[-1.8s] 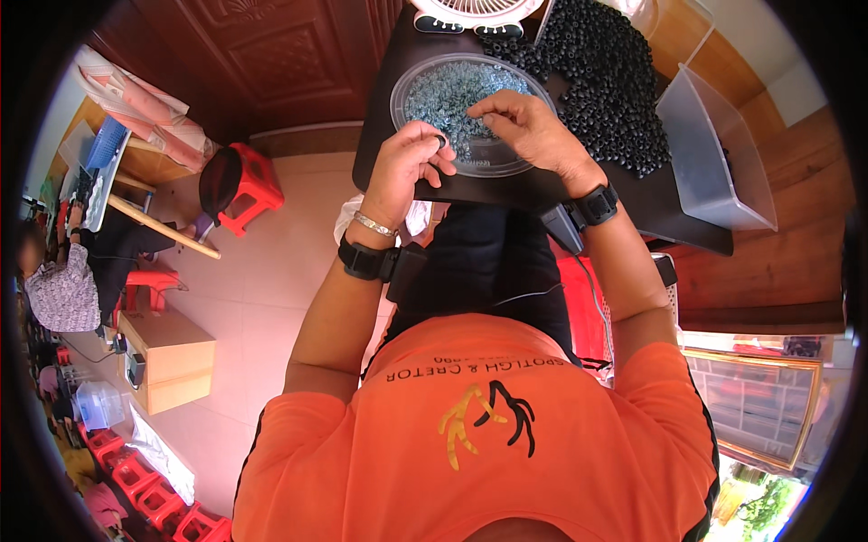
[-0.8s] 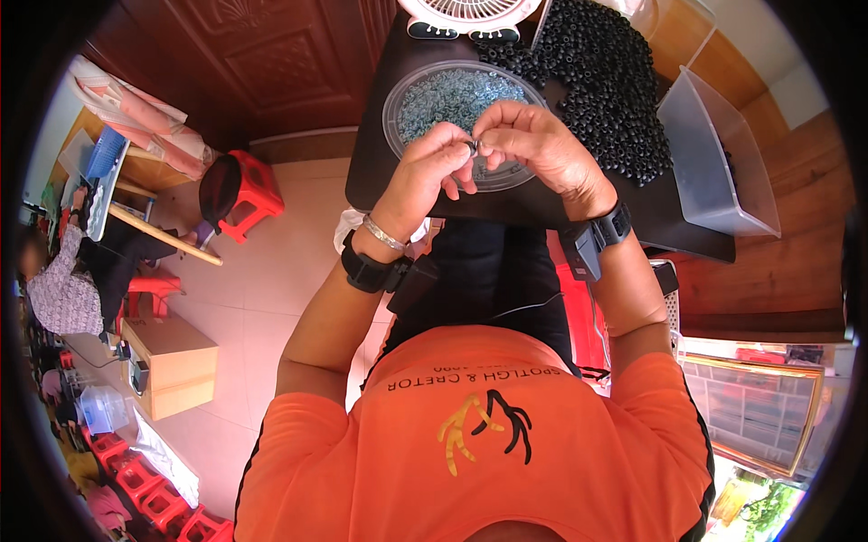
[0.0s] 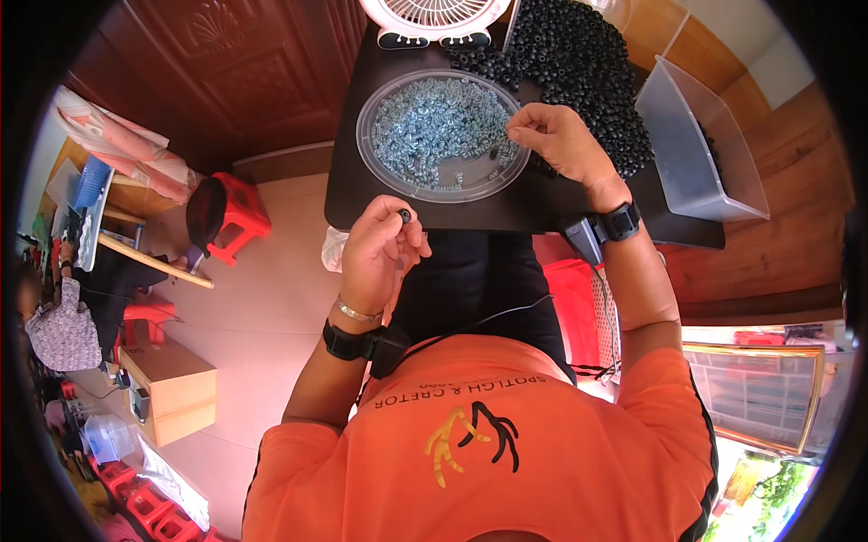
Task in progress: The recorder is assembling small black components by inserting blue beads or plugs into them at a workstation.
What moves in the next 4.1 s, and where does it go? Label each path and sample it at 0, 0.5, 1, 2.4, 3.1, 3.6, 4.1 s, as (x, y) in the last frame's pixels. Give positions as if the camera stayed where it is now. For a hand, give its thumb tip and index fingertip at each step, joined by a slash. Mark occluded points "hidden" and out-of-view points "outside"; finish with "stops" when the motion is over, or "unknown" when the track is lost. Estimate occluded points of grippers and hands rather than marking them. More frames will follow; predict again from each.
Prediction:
small black component: (404, 215) (404, 217) (440, 223) (461, 231) (475, 215) (479, 226) hidden
small black cap: hidden hidden (443, 198) (464, 226) (477, 207) (483, 227) hidden
left hand: (396, 213)/(409, 219) (395, 215)/(409, 217) (426, 220)/(444, 227) (454, 224)/(468, 226) (462, 215)/(481, 216) (469, 225)/(486, 227) (455, 224)/(471, 217)
right hand: (514, 135)/(512, 133) (493, 145)/(501, 142) (450, 203)/(442, 198) (470, 217)/(465, 217) (471, 226)/(485, 198) (491, 234)/(497, 216) (678, 102)/(683, 94)

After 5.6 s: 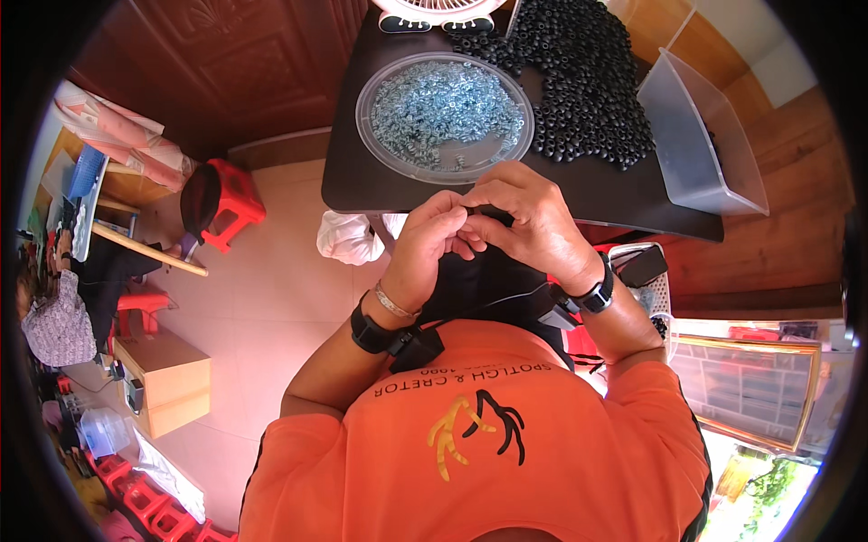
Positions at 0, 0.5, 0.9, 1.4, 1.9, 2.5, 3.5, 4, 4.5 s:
small black component: (469, 211) (432, 203) (435, 158) (468, 153) (430, 118) (458, 142) (446, 127) stops
left hand: (459, 209)/(475, 217) (424, 203)/(438, 206) (430, 158)/(441, 162) (471, 157)/(473, 158) (419, 117)/(435, 125) (456, 146)/(456, 148) (446, 133)/(449, 127) (444, 137)/(446, 135) (441, 128)/(449, 137)
right hand: (476, 224)/(472, 204) (471, 156)/(461, 151) (471, 142)/(468, 137) (462, 140)/(457, 135) (463, 116)/(462, 102) (459, 136)/(453, 127) (452, 114)/(451, 138) (449, 115)/(451, 136) (450, 127)/(452, 146)

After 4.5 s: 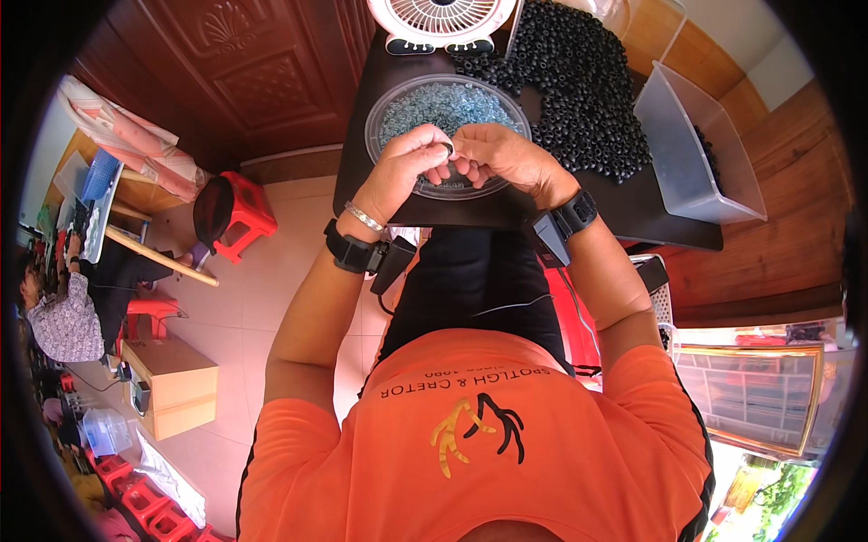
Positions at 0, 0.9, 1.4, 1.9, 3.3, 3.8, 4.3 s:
small black component: (448, 149) (449, 141) (434, 164) (417, 190) stops
left hand: (444, 147)/(452, 155) (449, 146)/(452, 146) (442, 170)/(457, 175) (408, 187)/(423, 192) (413, 182)/(427, 189) (414, 184)/(426, 190) (416, 191)/(427, 195)
right hand: (453, 146)/(455, 164) (465, 136)/(466, 151) (453, 162)/(465, 178) (570, 178)/(573, 159) (538, 107)/(564, 99) (500, 95)/(521, 89) (550, 81)/(564, 81)

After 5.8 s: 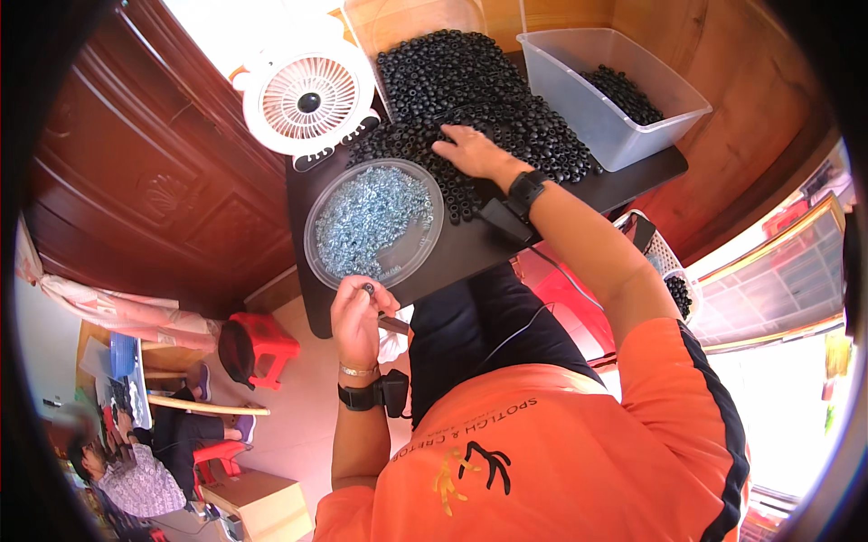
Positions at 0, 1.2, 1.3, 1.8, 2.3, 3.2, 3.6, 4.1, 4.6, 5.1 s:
small black component: (369, 289) (369, 291) (371, 291) (370, 296) (366, 291) (370, 294) (369, 289) (422, 283) (430, 293) (431, 287)
small black cap: hidden hidden hidden hidden hidden hidden hidden (447, 221) (436, 279) (449, 253)
left hand: (362, 290)/(374, 287) (362, 293)/(376, 289) (363, 292)/(377, 290) (366, 300)/(378, 294) (358, 293)/(371, 293) (364, 300)/(376, 293) (362, 290)/(377, 286) (408, 286)/(431, 279) (417, 295)/(437, 293) (420, 289)/(438, 285)
right hand: (434, 147)/(446, 127) (526, 201)/(523, 190) (510, 203)/(503, 191) (535, 176)/(522, 166) (646, 179)/(656, 171) (592, 169)/(598, 161) (491, 146)/(489, 142) (453, 212)/(439, 211) (441, 278)/(434, 276) (454, 253)/(441, 246)

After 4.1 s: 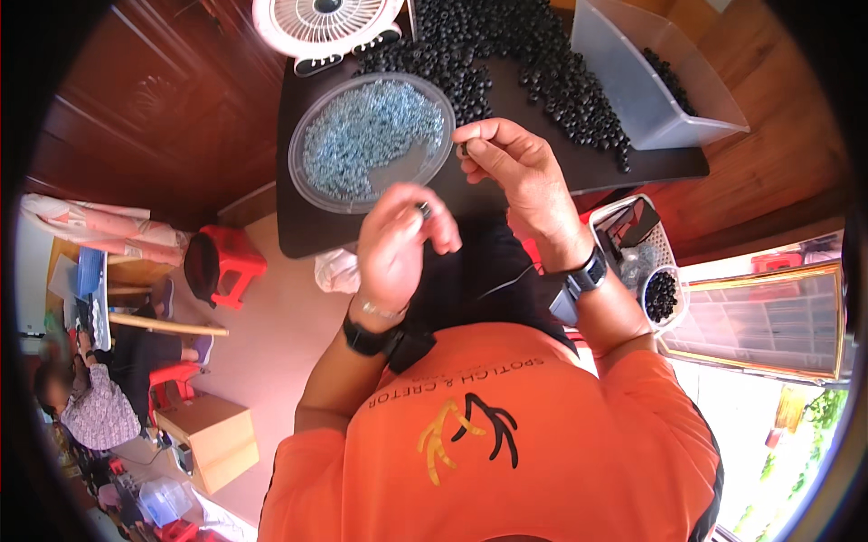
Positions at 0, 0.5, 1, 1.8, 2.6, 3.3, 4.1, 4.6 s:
small black component: (423, 210) (428, 224) (430, 218) (434, 233) (430, 231) (429, 229) (439, 218) (436, 222)
small black cap: (464, 148) (438, 209) (457, 184) (438, 210) (431, 226) (433, 223) (441, 212) (440, 220)
left hand: (407, 210)/(433, 208) (414, 224)/(435, 225) (417, 218)/(437, 217) (421, 232)/(440, 234) (417, 226)/(436, 231) unknown
right hand: (474, 139)/(457, 135) (444, 209)/(436, 206) (462, 185)/(448, 175) (448, 206)/(435, 201) (441, 224)/(436, 212) (440, 224)/(437, 213) (442, 228)/(444, 200) (442, 233)/(444, 204)

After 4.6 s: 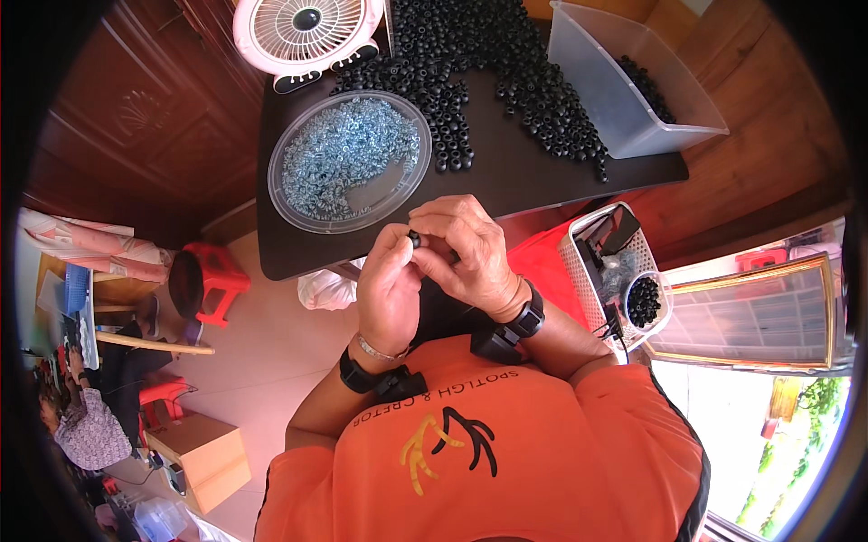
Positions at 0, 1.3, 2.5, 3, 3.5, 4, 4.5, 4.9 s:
small black component: hidden hidden (375, 246) (355, 248) (355, 251) (379, 236) (375, 214) (378, 217)
right hand: (419, 250)/(420, 222) (512, 107)/(514, 103) (387, 254)/(372, 241) (373, 182)/(366, 178) (371, 177)/(366, 176) (379, 218)/(367, 215) (378, 204)/(374, 205) (374, 213)/(379, 211)

